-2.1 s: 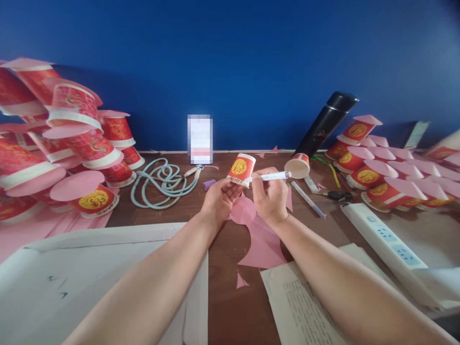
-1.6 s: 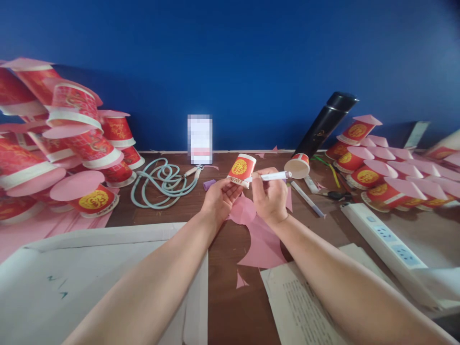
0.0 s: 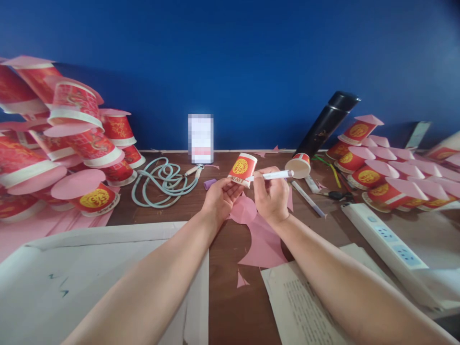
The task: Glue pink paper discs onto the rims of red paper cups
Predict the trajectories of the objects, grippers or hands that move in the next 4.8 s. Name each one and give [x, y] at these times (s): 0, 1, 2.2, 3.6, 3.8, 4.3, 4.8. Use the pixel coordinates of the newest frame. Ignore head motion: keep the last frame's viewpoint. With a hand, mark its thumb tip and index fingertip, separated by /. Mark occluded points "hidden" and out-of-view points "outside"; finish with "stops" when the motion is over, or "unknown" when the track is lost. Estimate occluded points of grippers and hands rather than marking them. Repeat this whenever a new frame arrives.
red paper cup with gold emblem: [243, 170] [242, 169] [253, 171] [237, 159] stops
white marker pen: [273, 175] [270, 177] [271, 174] [265, 185] [263, 184] [263, 183] [262, 180]
left hand: [232, 179]/[231, 177] [230, 179]/[230, 176] [240, 178]/[242, 178] stops
right hand: [258, 173]/[257, 177] [255, 175]/[255, 180] [257, 166]/[260, 163] [249, 178]/[246, 175] stops

